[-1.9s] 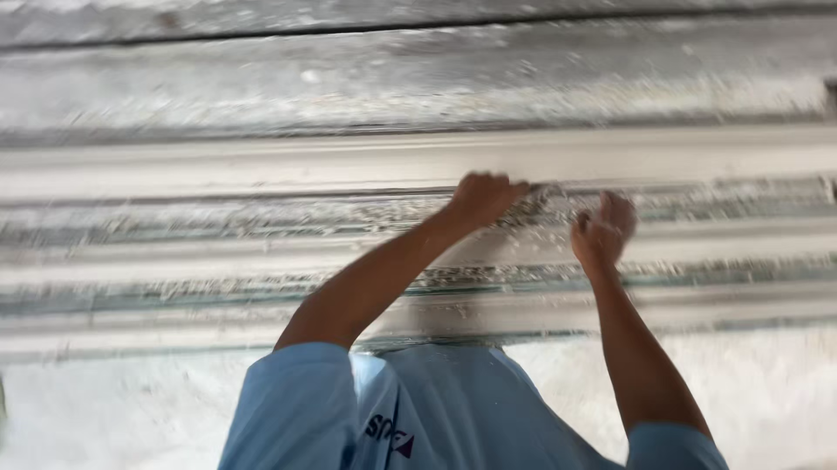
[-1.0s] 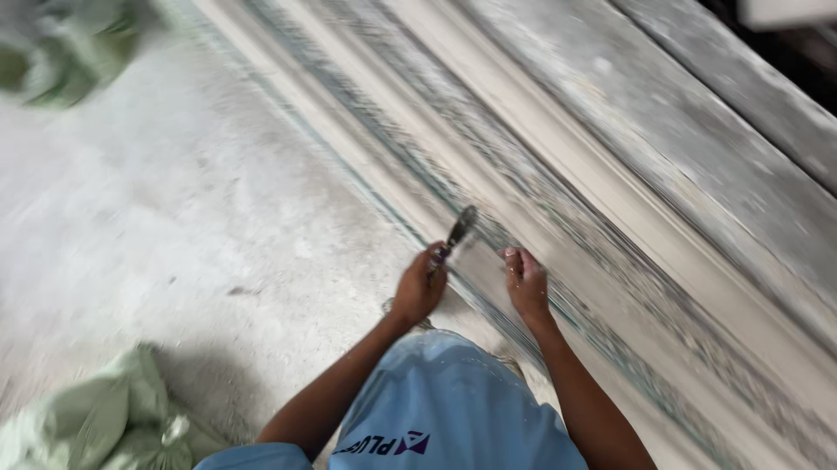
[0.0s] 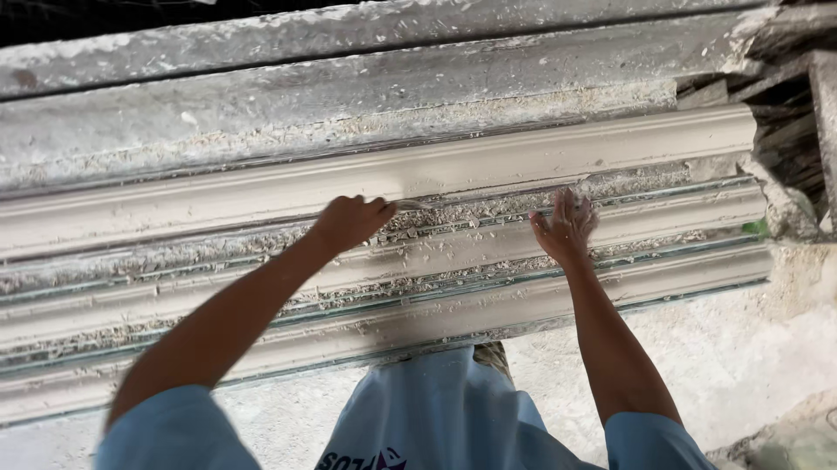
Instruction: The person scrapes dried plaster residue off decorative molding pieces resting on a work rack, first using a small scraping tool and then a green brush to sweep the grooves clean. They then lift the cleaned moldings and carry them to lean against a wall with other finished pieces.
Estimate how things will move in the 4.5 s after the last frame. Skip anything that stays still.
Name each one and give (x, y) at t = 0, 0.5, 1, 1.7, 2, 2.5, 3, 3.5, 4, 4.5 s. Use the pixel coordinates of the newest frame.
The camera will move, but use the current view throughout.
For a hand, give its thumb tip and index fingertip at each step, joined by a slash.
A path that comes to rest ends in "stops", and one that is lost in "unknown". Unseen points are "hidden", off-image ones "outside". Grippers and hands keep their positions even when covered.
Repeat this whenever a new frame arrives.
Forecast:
small scraper with purple and yellow handle: (398, 206) (480, 196) (543, 193) (481, 203) (479, 205) (514, 205) (565, 199) (584, 190) (591, 182) (359, 363)
left hand: (365, 221)/(386, 205) (453, 207)/(462, 196) (525, 201)/(529, 191) (457, 219)/(474, 207) (450, 219)/(462, 210) (496, 219)/(505, 208) (525, 214)/(530, 206) (547, 206)/(558, 192) (559, 202)/(556, 192) (381, 360)/(356, 355)
right hand: (524, 209)/(557, 181) (533, 211)/(557, 188) (547, 215)/(565, 191) (541, 222)/(558, 197) (539, 222)/(555, 198) (538, 226)/(555, 204) (536, 231)/(555, 206) (536, 232)/(549, 207) (525, 233)/(529, 214) (458, 244)/(456, 250)

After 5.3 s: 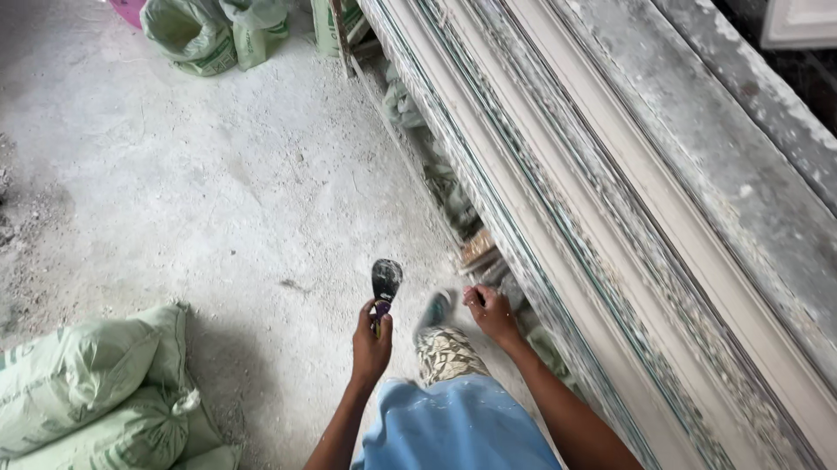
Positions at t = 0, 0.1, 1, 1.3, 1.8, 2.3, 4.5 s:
small scraper with purple and yellow handle: (382, 295) (385, 277) (413, 28) outside outside outside outside
left hand: (386, 315)/(376, 299) (387, 299)/(380, 284) (411, 46)/(408, 37) outside outside outside outside
right hand: (464, 290)/(467, 298) (456, 269)/(456, 276) (474, 86)/(469, 92) (482, 46)/(480, 52) (534, 4)/(535, 11) outside (516, 67)/(534, 68)

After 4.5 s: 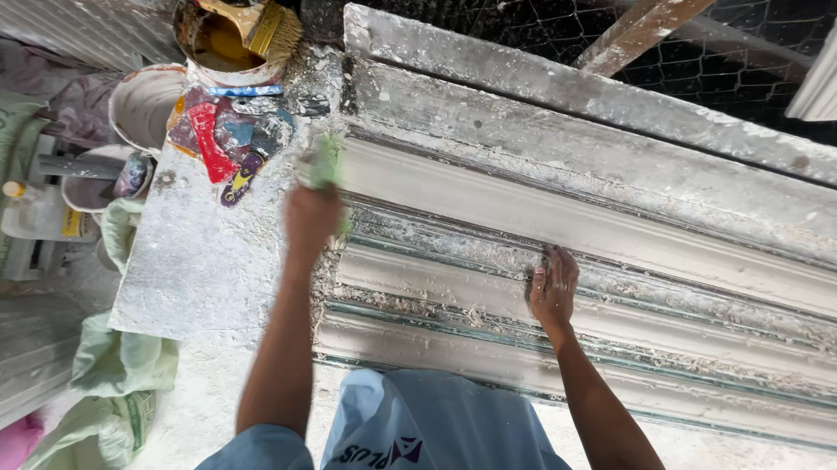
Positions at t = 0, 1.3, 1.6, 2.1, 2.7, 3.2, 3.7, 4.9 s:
green hand brush: (326, 172) (430, 162) (375, 125) (469, 163) (549, 171) (655, 227) (461, 183) (320, 224)
left hand: (335, 182)/(330, 176) (449, 144)/(446, 149) (385, 135)/(376, 134) (468, 155)/(457, 130) (568, 163)/(558, 122) (682, 218)/(679, 180) (520, 182)/(503, 182) (346, 208)/(336, 174)
right hand: (539, 267)/(548, 246) (573, 268)/(587, 250) (572, 269)/(587, 253) (577, 271)/(590, 254) (611, 270)/(625, 252) (708, 230)/(712, 209) (673, 241)/(676, 219) (563, 293)/(571, 271)

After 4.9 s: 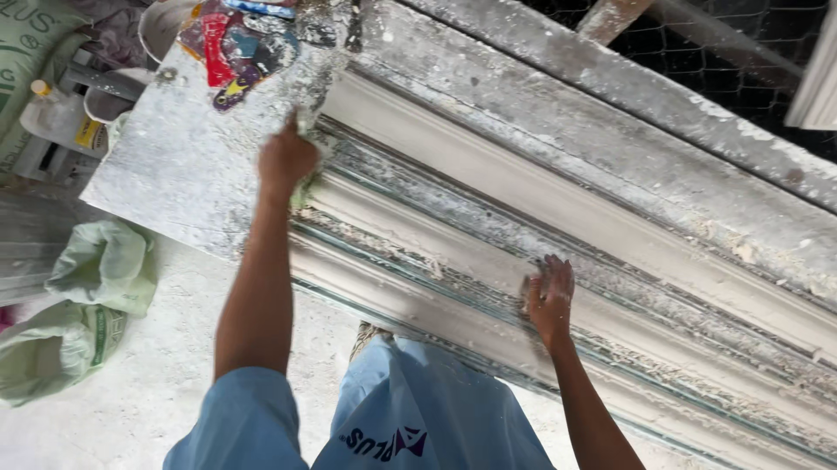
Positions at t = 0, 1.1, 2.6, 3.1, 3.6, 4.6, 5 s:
green hand brush: (305, 157) (263, 179) (539, 335) (557, 365) (523, 348) (372, 241) (544, 313)
left hand: (328, 137)/(325, 100) (239, 192)/(249, 177) (530, 317)/(515, 274) (533, 337)/(532, 308) (490, 329)/(478, 299) (361, 249)/(329, 217) (527, 306)/(525, 264)
right hand: (532, 273)/(545, 253) (467, 271)/(472, 252) (604, 345)/(603, 327) (592, 344)/(610, 328) (552, 325)/(554, 317) (458, 279)/(464, 275) (553, 295)/(560, 286)

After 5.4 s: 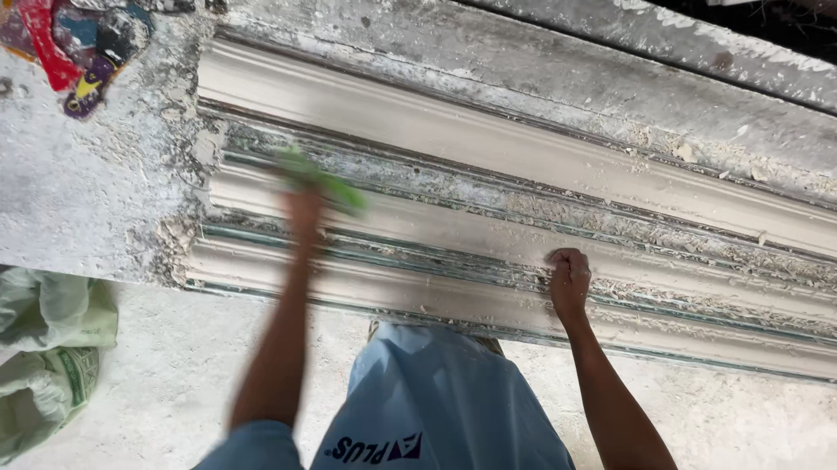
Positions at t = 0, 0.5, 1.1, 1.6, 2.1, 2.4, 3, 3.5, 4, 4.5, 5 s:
green hand brush: (318, 181) (320, 135) (555, 203) (621, 251) (626, 273) (401, 224) (412, 234) (500, 284) (465, 281) (193, 214) (170, 281)
left hand: (328, 167)/(308, 147) (326, 140)/(299, 102) (544, 200)/(537, 159) (607, 242)/(606, 215) (602, 270)/(593, 231) (410, 237)/(391, 206) (404, 236)/(392, 209) (489, 286)/(479, 241) (449, 305)/(436, 267) (166, 228)/(175, 204) (157, 284)/(159, 263)
right hand: (564, 254)/(553, 252) (618, 255)/(621, 237) (659, 243)/(667, 220) (673, 259)/(673, 232) (654, 259)/(646, 234) (654, 289)/(661, 267) (624, 290)/(623, 279) (568, 263)/(574, 248) (475, 280)/(479, 255) (364, 273)/(373, 242) (374, 278)/(378, 250)

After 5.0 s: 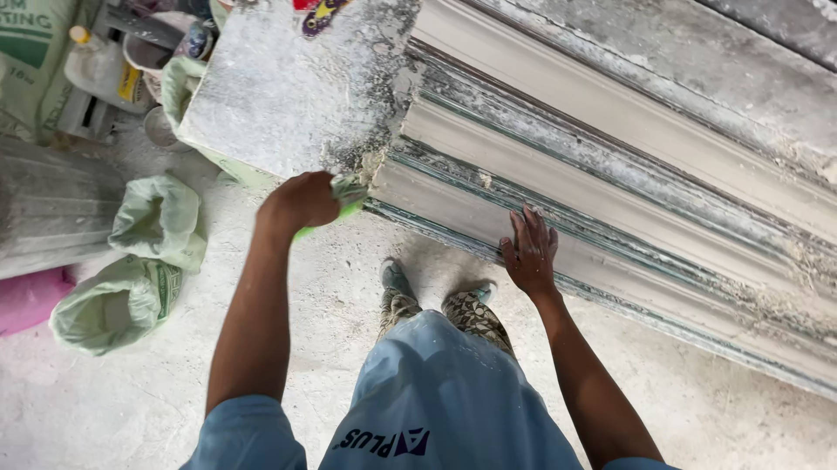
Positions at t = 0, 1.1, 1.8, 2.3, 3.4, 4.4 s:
green hand brush: (340, 200) (582, 290) (645, 339) (511, 212) (782, 341) (651, 324)
left hand: (334, 198)/(331, 183) (577, 302)/(566, 269) (649, 343)/(631, 308) (516, 202)/(479, 181) (775, 330)/(755, 288) (664, 323)/(633, 299)
right hand: (504, 240)/(513, 214) (651, 325)/(617, 317) (685, 356)/(658, 347) (723, 333)/(710, 330) (819, 325)/(825, 308) outside

